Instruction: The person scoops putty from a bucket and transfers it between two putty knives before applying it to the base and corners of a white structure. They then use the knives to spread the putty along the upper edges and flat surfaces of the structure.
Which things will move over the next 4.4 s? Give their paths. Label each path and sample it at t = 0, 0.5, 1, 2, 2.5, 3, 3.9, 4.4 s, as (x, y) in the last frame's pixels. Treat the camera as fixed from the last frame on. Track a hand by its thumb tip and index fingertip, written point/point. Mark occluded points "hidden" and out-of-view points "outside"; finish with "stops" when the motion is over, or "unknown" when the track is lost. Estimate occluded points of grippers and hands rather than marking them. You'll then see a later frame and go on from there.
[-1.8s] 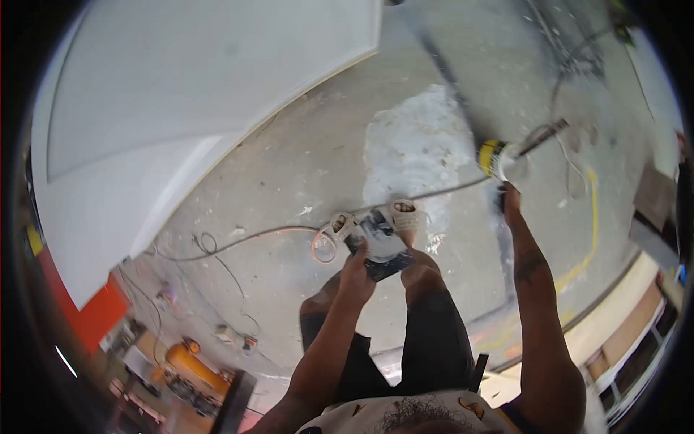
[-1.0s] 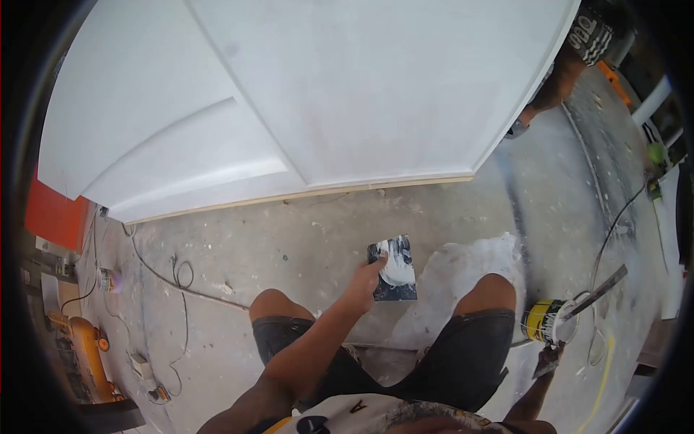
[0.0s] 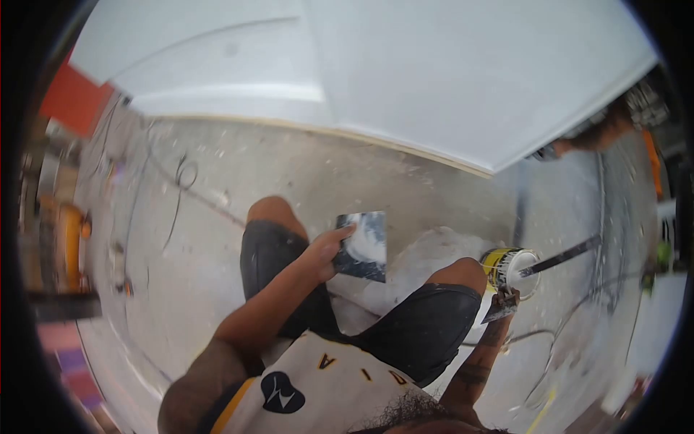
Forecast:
yellow and white putty bucket: (510, 272) (504, 259) stops
long black stirring stick: (561, 257) (553, 238) (551, 236) (635, 296) (594, 290) (562, 285) stops
wide metal putty knife: (362, 245) (366, 243) (365, 247) (510, 256) (518, 252) (534, 243) (532, 237) (361, 204)
smaller metal putty knife: (499, 309) (518, 331) (536, 273) (586, 329) (545, 304) (507, 318) (542, 263) (366, 228)
left hand: (354, 227)/(366, 233) (361, 225)/(374, 232) (358, 227)/(375, 233) (521, 240)/(514, 247) (525, 240)/(519, 246) (534, 237)/(528, 237) (510, 237)/(538, 236) (354, 183)/(375, 193)
right hand: (515, 288)/(510, 286) (537, 291)/(538, 290) (543, 234)/(547, 251) (641, 272)/(622, 300) (585, 267)/(583, 278) (514, 300)/(514, 301) (547, 274)/(546, 264) (365, 256)/(350, 233)

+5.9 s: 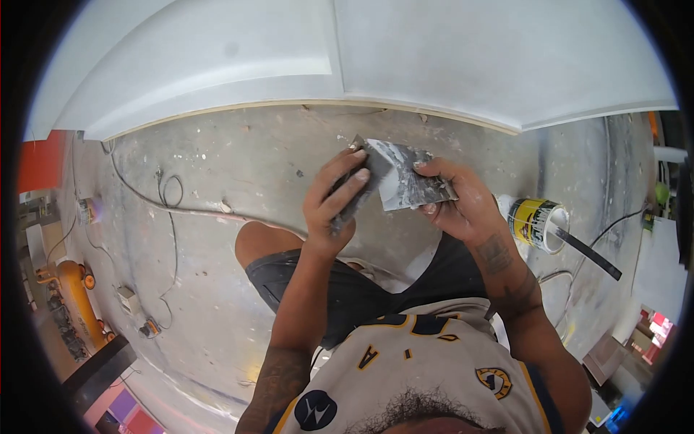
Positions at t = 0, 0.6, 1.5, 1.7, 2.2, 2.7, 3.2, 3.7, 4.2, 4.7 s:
wide metal putty knife: (354, 184) (279, 154) (293, 204) (302, 184) (300, 146) (294, 151) (292, 153) (293, 152) (301, 149) (307, 151)
smaller metal putty knife: (408, 177) (387, 92) (495, 145) (459, 124) (363, 88) (358, 97) (352, 97) (354, 97) (383, 101) (398, 102)
left hand: (354, 185)/(359, 166) (260, 164)/(271, 148) (262, 198)/(281, 185) (273, 180)/(291, 162) (270, 150)/(284, 136) (263, 155)/(280, 140) (260, 158)/(278, 142) (263, 156)/(279, 141) (269, 155)/(286, 139) (274, 151)/(294, 137)
right hand: (425, 164)/(416, 169) (396, 93)/(392, 82) (506, 152)/(504, 137) (465, 130)/(463, 119) (374, 89)/(370, 84) (371, 96)/(364, 91) (365, 96)/(358, 92) (369, 95)/(363, 91) (390, 99)/(382, 95) (403, 103)/(395, 97)

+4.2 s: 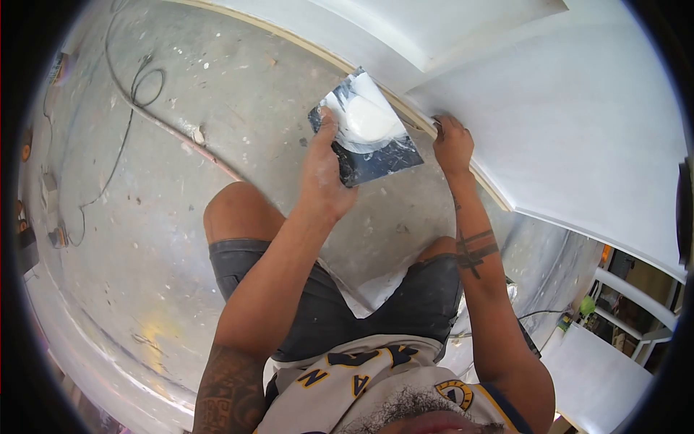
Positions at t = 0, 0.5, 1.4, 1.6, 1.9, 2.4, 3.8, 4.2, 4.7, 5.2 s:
wide metal putty knife: (365, 129) (370, 135) (379, 153) (382, 154) (381, 154) (383, 157) (398, 166) (404, 172) (422, 197) (414, 184)
smaller metal putty knife: (436, 125) (447, 134) (462, 143) (463, 154) (468, 162) (485, 172) (507, 196) (508, 209) (464, 201) (500, 190)
left hand: (326, 112)/(352, 106) (335, 111)/(363, 111) (358, 119)/(372, 136) (359, 120)/(373, 136) (359, 124)/(373, 135) (363, 126)/(378, 136) (380, 136)/(393, 142) (386, 141)/(399, 148) (415, 164)/(429, 176) (395, 151)/(409, 158)
right hand: (443, 128)/(439, 119) (451, 138)/(447, 129) (469, 155)/(467, 143) (467, 161)/(465, 149) (474, 168)/(472, 156) (486, 179)/(483, 168) (510, 205)/(508, 193) (507, 211)/(506, 202) (465, 227)/(460, 207) (505, 199)/(503, 187)

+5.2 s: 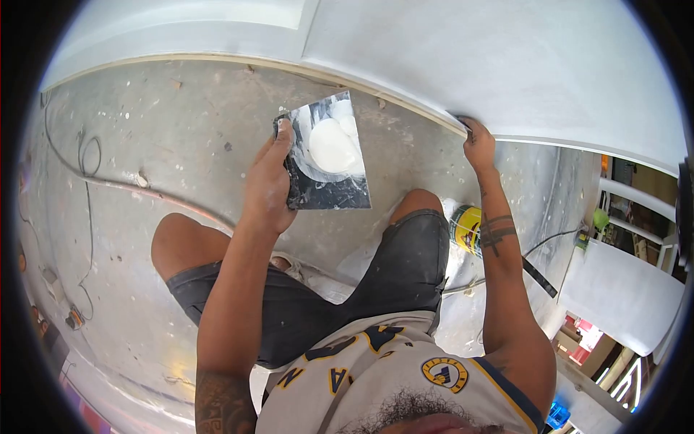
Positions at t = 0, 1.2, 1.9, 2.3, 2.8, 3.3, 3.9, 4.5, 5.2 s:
wide metal putty knife: (326, 153) (301, 132) (320, 123) (223, 112) (206, 121) (203, 123) (201, 122) (215, 118) (218, 119)
smaller metal putty knife: (461, 123) (405, 117) (380, 134) (353, 71) (316, 62) (316, 60) (313, 63) (307, 75) (308, 84)
left hand: (286, 126)/(312, 126) (256, 114)/(286, 111) (301, 152)/(334, 113) (178, 123)/(203, 106) (164, 141)/(186, 117) (162, 142)/(185, 117) (157, 142)/(186, 117) (173, 134)/(194, 110) (175, 134)/(196, 108)
right hand: (471, 131)/(463, 118) (411, 142)/(410, 119) (408, 124)/(397, 122) (363, 76)/(358, 65) (331, 62)/(324, 55) (334, 69)/(323, 56) (331, 69)/(322, 58) (324, 87)/(314, 73) (329, 96)/(315, 81)

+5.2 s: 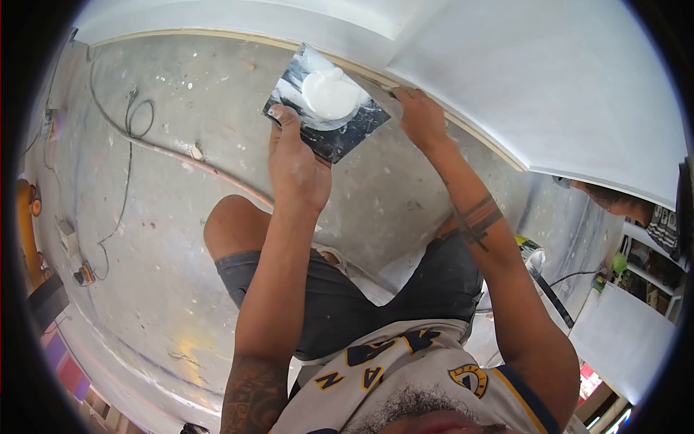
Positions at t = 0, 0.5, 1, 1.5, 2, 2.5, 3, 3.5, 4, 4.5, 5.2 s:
wide metal putty knife: (325, 103) (322, 105) (326, 109) (324, 110) (338, 120) (351, 130) (449, 164) (516, 192) (469, 157) stops
smaller metal putty knife: (390, 92) (401, 75) (398, 72) (391, 80) (399, 74) (414, 96) (489, 187) (514, 203) (544, 172) (512, 154) (514, 149)
right hand: (408, 107)/(398, 91) (414, 89)/(405, 76) (413, 87)/(404, 72) (403, 93)/(397, 77) (415, 90)/(404, 74) (426, 117)/(418, 90) (494, 200)/(500, 177) (524, 206)/(519, 202) (546, 173)/(546, 164) (519, 164)/(516, 154) (523, 160)/(522, 149)

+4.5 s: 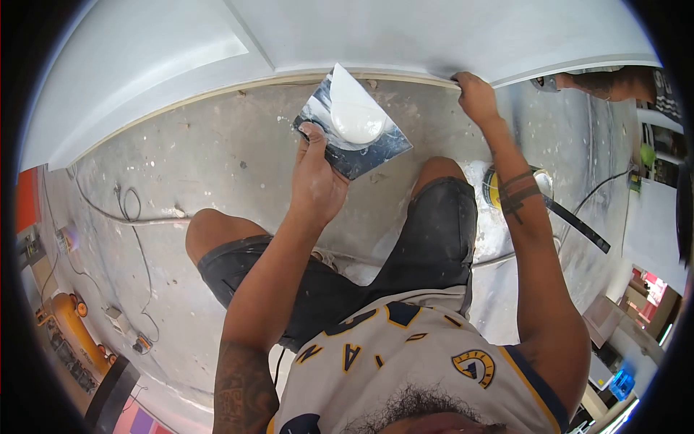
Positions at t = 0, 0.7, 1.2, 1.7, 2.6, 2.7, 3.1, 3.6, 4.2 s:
wide metal putty knife: (350, 124) (346, 121) (343, 121) (333, 122) (338, 123) (339, 123) (341, 124) (340, 125) (384, 176)
smaller metal putty knife: (452, 80) (450, 75) (428, 73) (405, 73) (468, 74) (467, 79) (482, 79) (479, 88) (409, 194)
left hand: (309, 123)/(331, 108) (305, 120)/(328, 106) (302, 121)/(326, 105) (292, 121)/(316, 103) unknown
right hand: (465, 88)/(457, 79) (466, 81)/(459, 70) (447, 81)/(437, 69) (424, 76)/(416, 68) (484, 78)/(475, 70) (483, 83)/(473, 73) (495, 83)/(487, 74) (490, 96)/(481, 83) (414, 218)/(402, 197)

